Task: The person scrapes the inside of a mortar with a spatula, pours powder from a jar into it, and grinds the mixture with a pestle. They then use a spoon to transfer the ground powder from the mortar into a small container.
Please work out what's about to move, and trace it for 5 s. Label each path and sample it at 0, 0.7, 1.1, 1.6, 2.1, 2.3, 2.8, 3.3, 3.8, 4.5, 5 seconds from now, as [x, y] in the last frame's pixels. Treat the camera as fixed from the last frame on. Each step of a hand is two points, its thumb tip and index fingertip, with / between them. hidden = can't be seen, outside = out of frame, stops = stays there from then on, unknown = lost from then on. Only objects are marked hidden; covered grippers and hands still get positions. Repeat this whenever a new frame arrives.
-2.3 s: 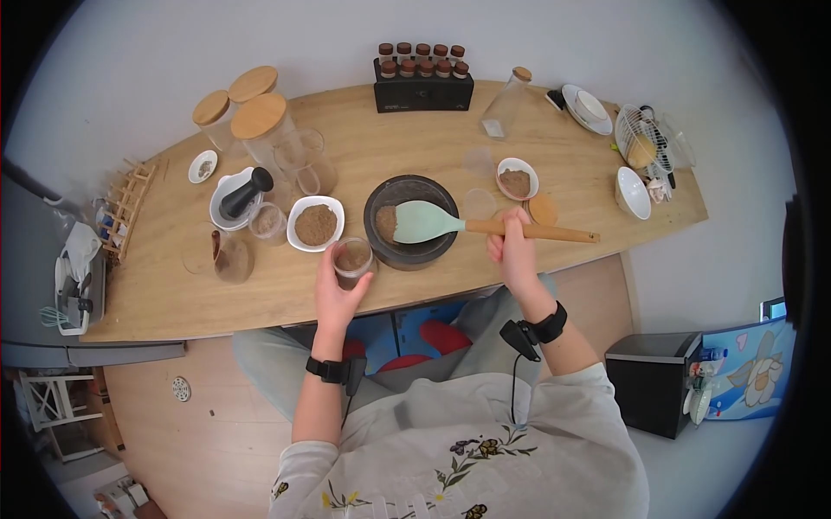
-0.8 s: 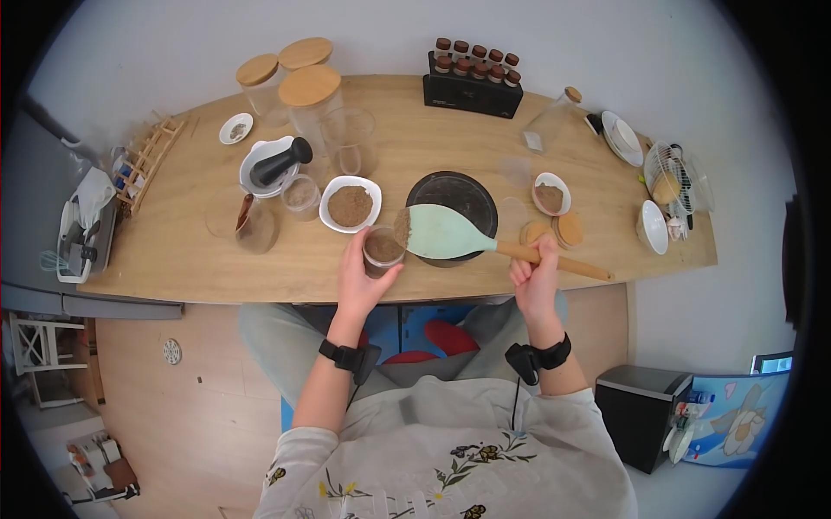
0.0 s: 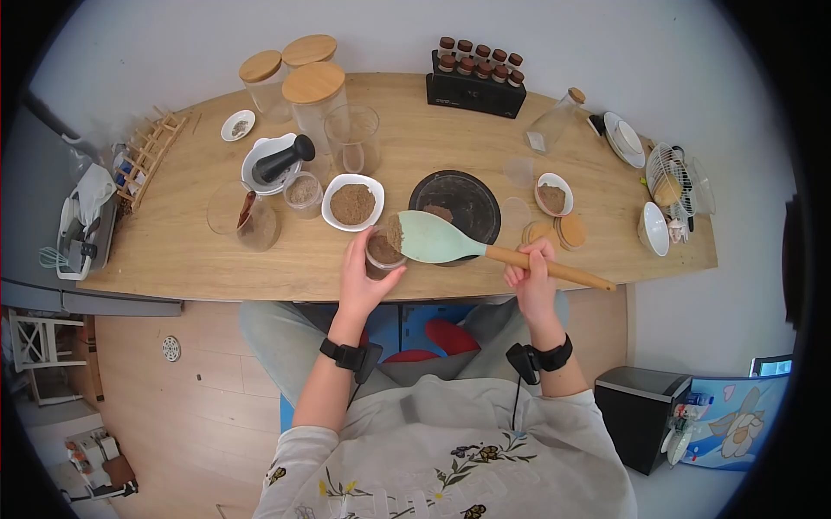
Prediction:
mint green silicone spatula with wooden handle: [501, 254] [546, 228] [554, 234] [543, 185] [533, 177] [529, 180] [530, 211] [522, 222] [523, 230] [507, 242] [505, 246]
right hand: [532, 246]/[526, 253] [583, 233]/[575, 235] [571, 224]/[570, 232] [526, 173]/[543, 186] [528, 160]/[539, 174] [539, 160]/[546, 177] [551, 195]/[549, 212] [554, 211]/[544, 220] [560, 225]/[547, 230] [550, 236]/[534, 240] [545, 238]/[532, 243]

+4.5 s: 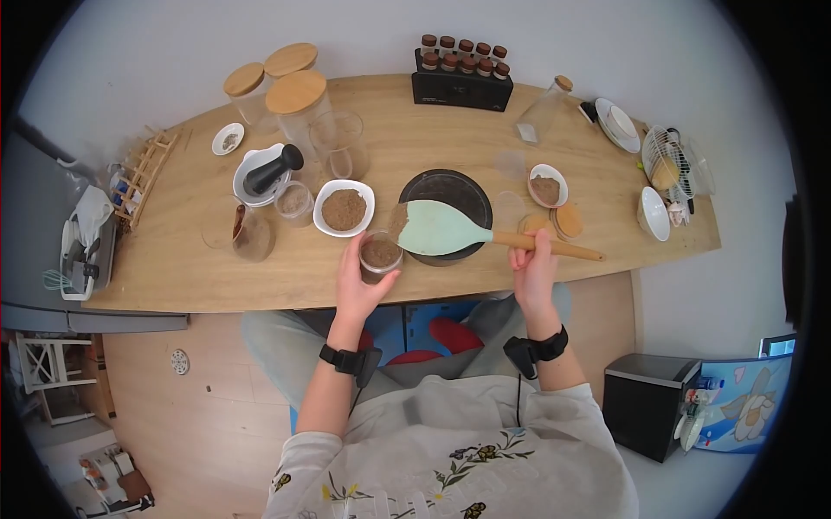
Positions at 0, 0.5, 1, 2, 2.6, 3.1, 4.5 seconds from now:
mint green silicone spatula with wooden handle: [500, 237] [498, 242] [498, 242] [528, 200] [518, 229] [511, 230] [492, 250]
right hand: [543, 229]/[527, 235] [537, 232]/[525, 238] [541, 234]/[529, 238] [542, 176]/[543, 198] [546, 219]/[538, 227] [548, 224]/[535, 231] [543, 248]/[523, 247]

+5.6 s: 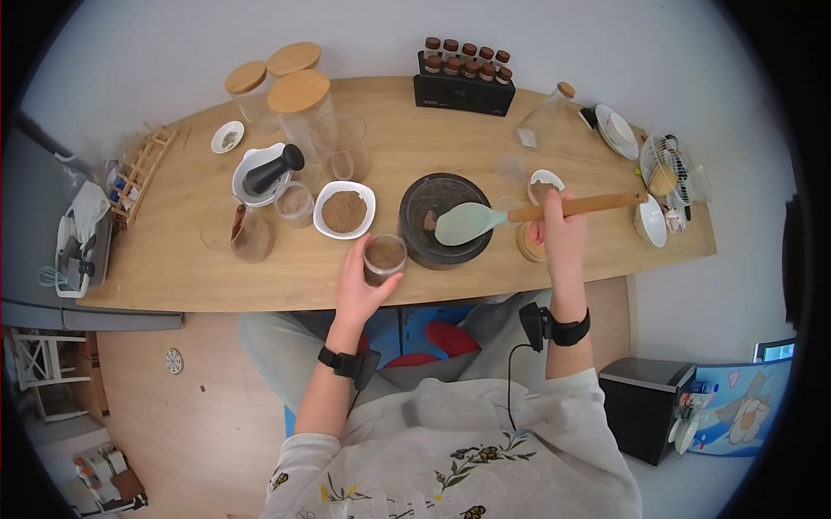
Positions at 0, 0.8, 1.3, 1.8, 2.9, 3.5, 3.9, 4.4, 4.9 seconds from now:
mint green silicone spatula with wooden handle: [532, 213] [511, 237] [512, 237] [503, 252] [492, 247] [505, 252] [489, 270] [521, 277] [519, 287]
right hand: [550, 191]/[549, 213] [548, 232]/[537, 242] [552, 238]/[537, 244] [552, 254]/[537, 254] [502, 271]/[505, 257] [517, 286]/[520, 271] [501, 300]/[500, 286] [533, 309]/[533, 295] [536, 314]/[537, 302]

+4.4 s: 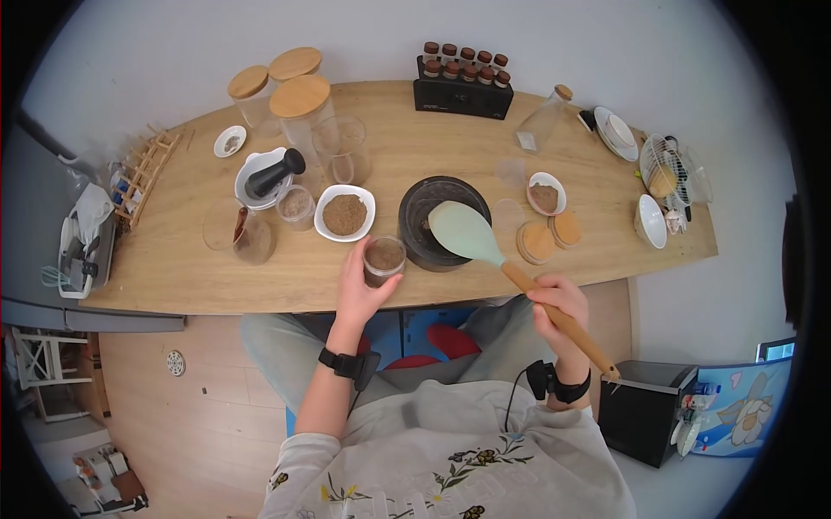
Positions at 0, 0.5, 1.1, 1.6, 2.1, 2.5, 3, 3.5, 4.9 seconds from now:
mint green silicone spatula with wooden handle: [518, 278] [516, 287] [508, 267] [524, 210] [501, 156] [504, 119] [506, 159] [462, 144] [525, 169]
right hand: [530, 309]/[530, 295] [533, 314]/[534, 302] [517, 284]/[518, 272] [525, 214]/[524, 207] [482, 149]/[493, 159] [479, 105]/[491, 128] [487, 140]/[492, 160] [439, 140]/[451, 156] [521, 148]/[523, 171]

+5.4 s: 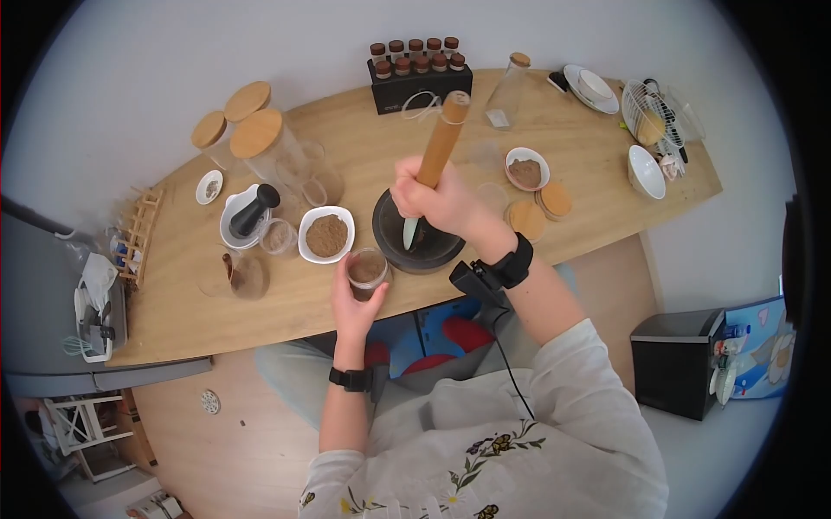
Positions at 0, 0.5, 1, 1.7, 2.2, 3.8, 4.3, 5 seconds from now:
mint green silicone spatula with wooden handle: [428, 175] [480, 135] [434, 158] [446, 140] [475, 154] [469, 193] [486, 195] [493, 163]
right hand: [402, 176]/[421, 192] [437, 127]/[453, 152] [397, 162]/[412, 178] [415, 135]/[425, 155] [423, 153]/[435, 175] [436, 182]/[443, 203] [468, 174]/[468, 200] [459, 146]/[462, 173]

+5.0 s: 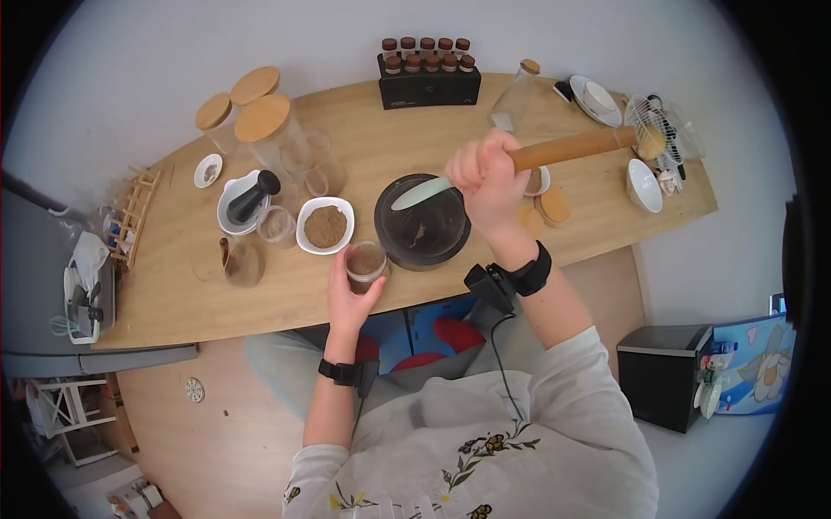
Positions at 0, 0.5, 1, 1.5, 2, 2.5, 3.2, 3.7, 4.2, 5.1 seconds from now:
mint green silicone spatula with wooden handle: [504, 163] [464, 155] [485, 141] [498, 146] [485, 139] [459, 154] [476, 156] [461, 166] [454, 147] [446, 149]
right hand: [472, 144]/[473, 171] [438, 140]/[443, 163] [445, 126]/[455, 156] [473, 124]/[479, 156] [444, 129]/[453, 154] [420, 147]/[432, 173] [427, 154]/[438, 178] [430, 155]/[439, 180] [425, 138]/[435, 161] [417, 143]/[425, 164]

